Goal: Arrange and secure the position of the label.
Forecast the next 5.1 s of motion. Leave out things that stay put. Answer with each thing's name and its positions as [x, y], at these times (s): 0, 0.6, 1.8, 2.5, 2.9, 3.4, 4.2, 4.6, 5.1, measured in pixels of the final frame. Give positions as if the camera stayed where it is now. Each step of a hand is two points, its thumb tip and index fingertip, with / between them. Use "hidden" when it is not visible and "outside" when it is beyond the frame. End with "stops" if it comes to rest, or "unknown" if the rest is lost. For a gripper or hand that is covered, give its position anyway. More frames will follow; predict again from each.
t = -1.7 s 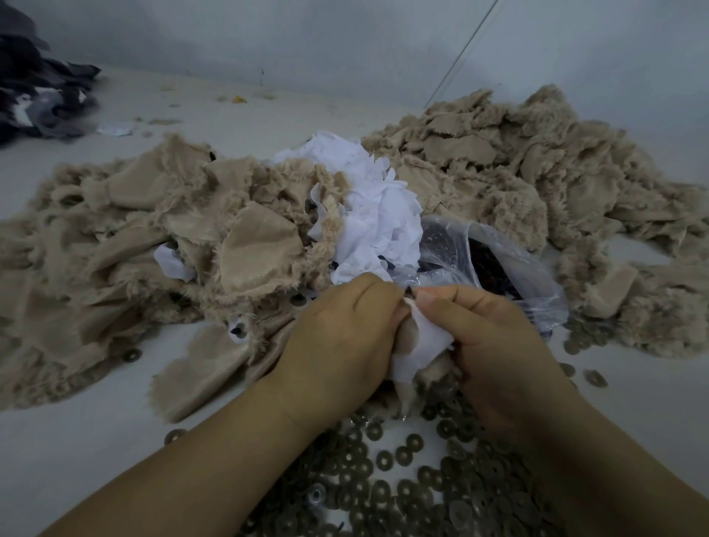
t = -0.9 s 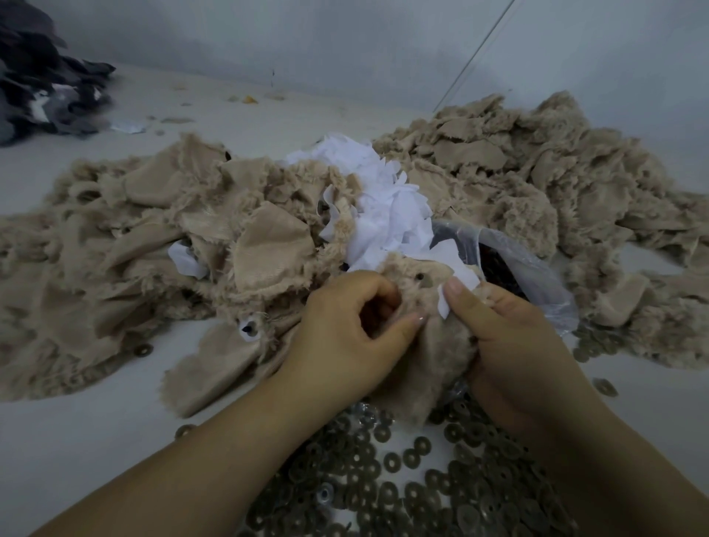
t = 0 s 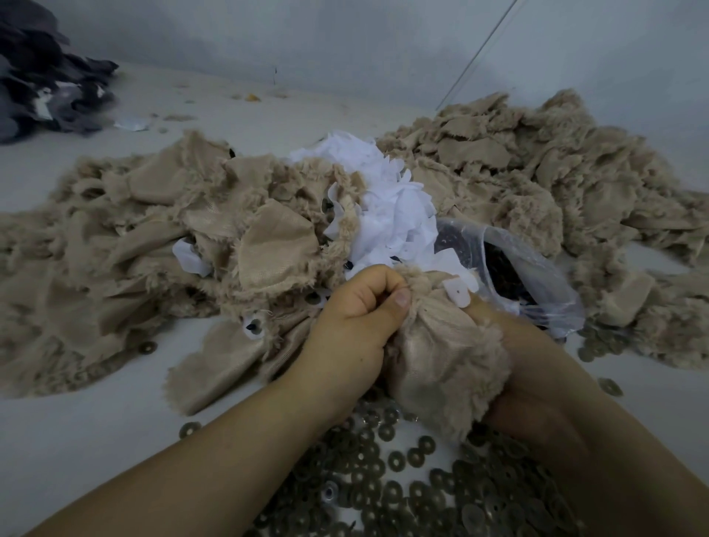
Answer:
tan plush fabric piece: [443, 354] [429, 362] [422, 355] [407, 325] [409, 330] [415, 336] [427, 342] [414, 353] [423, 352]
white fabric label: [456, 279] [451, 289] [445, 283] [410, 258] [411, 260] [420, 269] [431, 285] [427, 281] [423, 290]
left hand: [408, 291]/[409, 314] [407, 289]/[408, 312] [423, 303]/[415, 312] [393, 267]/[388, 278] [394, 268]/[388, 281] [401, 278]/[397, 288] [417, 302]/[409, 305] [415, 299]/[399, 315] [403, 310]/[417, 267]
right hand: [458, 294]/[435, 307] [423, 310]/[393, 303] [425, 306]/[396, 302] unknown

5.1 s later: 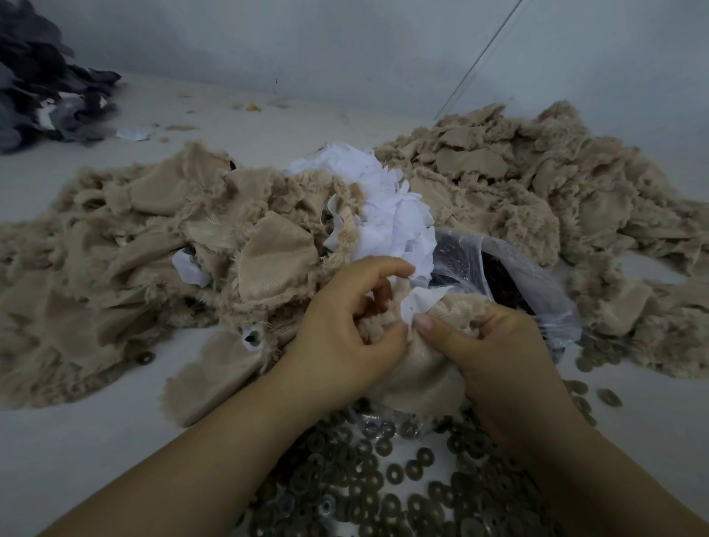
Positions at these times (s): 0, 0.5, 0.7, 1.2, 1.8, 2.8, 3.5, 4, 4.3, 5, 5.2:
tan plush fabric piece: [421, 363] [416, 365] [420, 364] [418, 368] [421, 364] [418, 365] [416, 365] [415, 368] [420, 352] [416, 334] [408, 348]
white fabric label: [421, 301] [419, 303] [422, 299] [423, 300] [430, 295] [430, 292] [438, 292] [444, 292] hidden hidden hidden
left hand: [401, 321]/[415, 278] [402, 302]/[397, 308] [408, 315]/[407, 314] [419, 324]/[422, 311] [414, 311]/[401, 311] [413, 299]/[398, 318] [406, 307]/[403, 312] [417, 302]/[412, 310] [400, 295]/[402, 304] [390, 286]/[391, 294] [398, 293]/[399, 301]
right hand: [421, 322]/[412, 313] [421, 321]/[407, 315] [427, 310]/[402, 311] [413, 310]/[399, 321] [425, 310]/[393, 314] [418, 313]/[376, 314] [417, 318]/[376, 314] [422, 320]/[379, 313] [446, 343]/[384, 316] [471, 300]/[423, 293] [419, 321]/[389, 301]

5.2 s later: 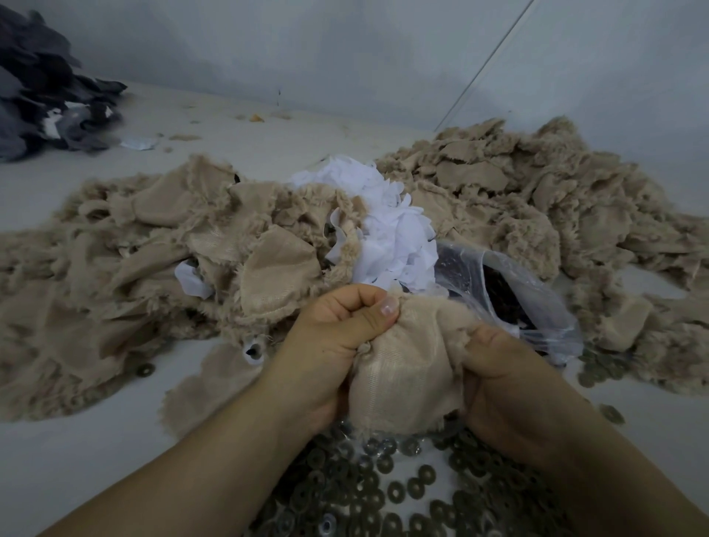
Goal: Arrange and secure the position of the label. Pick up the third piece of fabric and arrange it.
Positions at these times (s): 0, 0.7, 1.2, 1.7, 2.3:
tan plush fabric piece: [410, 363] [420, 377] [423, 377] [422, 380] [405, 401]
white fabric label: hidden hidden hidden [425, 299] [416, 317]
left hand: [401, 308]/[402, 317] [414, 326]/[416, 336] [417, 331]/[415, 340] [412, 326]/[413, 341] [402, 328]/[409, 282]
right hand: [421, 335]/[391, 315] [426, 339]/[424, 324] [428, 322]/[439, 362] [432, 346]/[419, 324] [398, 351]/[434, 294]

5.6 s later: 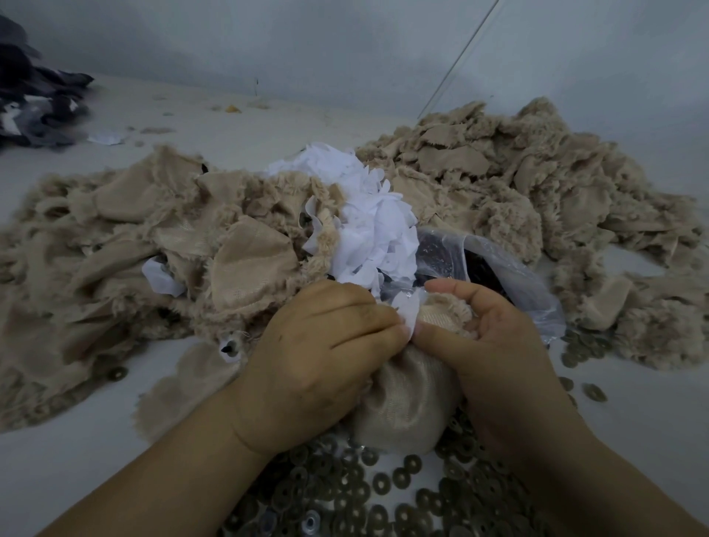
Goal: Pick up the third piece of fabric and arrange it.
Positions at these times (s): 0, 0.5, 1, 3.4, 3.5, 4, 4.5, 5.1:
tan plush fabric piece: [410, 382] [414, 387] [418, 386] [414, 391] [410, 390] [403, 389] [388, 381] [390, 396]
white fabric label: [408, 308] [406, 306] [413, 309] [405, 329] [403, 329] [396, 325] [389, 320] hidden
right hand: [402, 326]/[420, 287] [407, 328]/[414, 299] [407, 324]/[397, 300] [407, 318]/[403, 307] [407, 321]/[398, 307] [409, 319]/[395, 299] [408, 322]/[394, 288] [396, 342]/[391, 311]

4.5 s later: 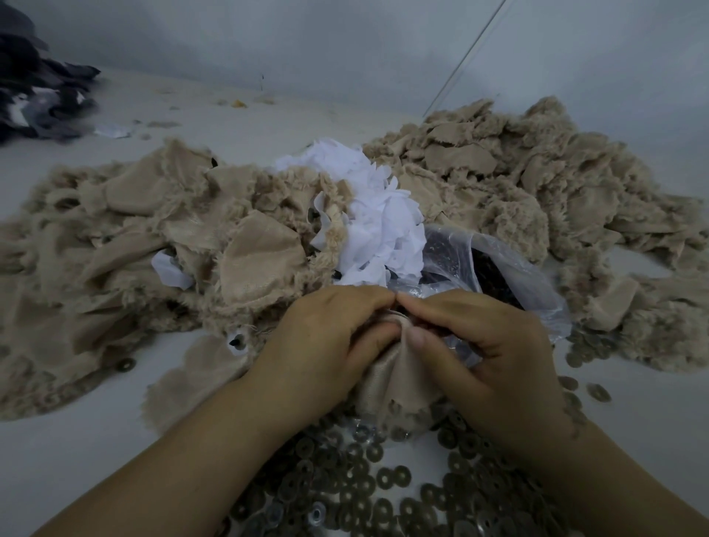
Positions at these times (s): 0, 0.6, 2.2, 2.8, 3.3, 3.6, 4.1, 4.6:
tan plush fabric piece: [397, 376] [399, 390] [375, 242] [294, 233] stops
white fabric label: [397, 317] hidden [382, 194] [346, 225] [322, 246] stops
tan plush fabric piece: [599, 293] [599, 293] [599, 293] [586, 270] [575, 250] [479, 255] [431, 359] [407, 352]
left hand: [397, 314]/[400, 294] [402, 313]/[385, 311] [349, 246]/[346, 229] [366, 302]/[384, 299] [444, 346]/[448, 338] [465, 296]/[478, 311] [415, 288]/[414, 283] [377, 277]/[369, 256]
right hand: [416, 319]/[403, 285] [405, 338]/[400, 307] [444, 295]/[434, 273] unknown

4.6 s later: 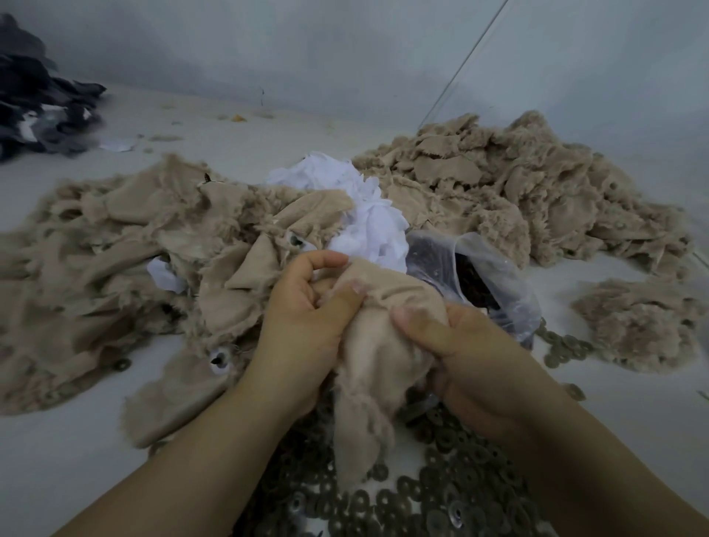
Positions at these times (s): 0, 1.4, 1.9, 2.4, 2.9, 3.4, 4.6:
tan plush fabric piece: [379, 349] [389, 344] [374, 347] [379, 352] [380, 349] [386, 348] [396, 355]
left hand: [356, 281]/[349, 262] [384, 304]/[346, 334] [363, 288]/[338, 330] [370, 282]/[349, 326] [370, 288]/[357, 325] [377, 305]/[370, 332] [385, 303]/[374, 340]
right hand: [396, 308]/[368, 303] [424, 273]/[369, 303] [377, 328]/[355, 319] [396, 305]/[359, 308] [386, 312]/[360, 308] [398, 304]/[361, 308] [404, 312]/[360, 313]

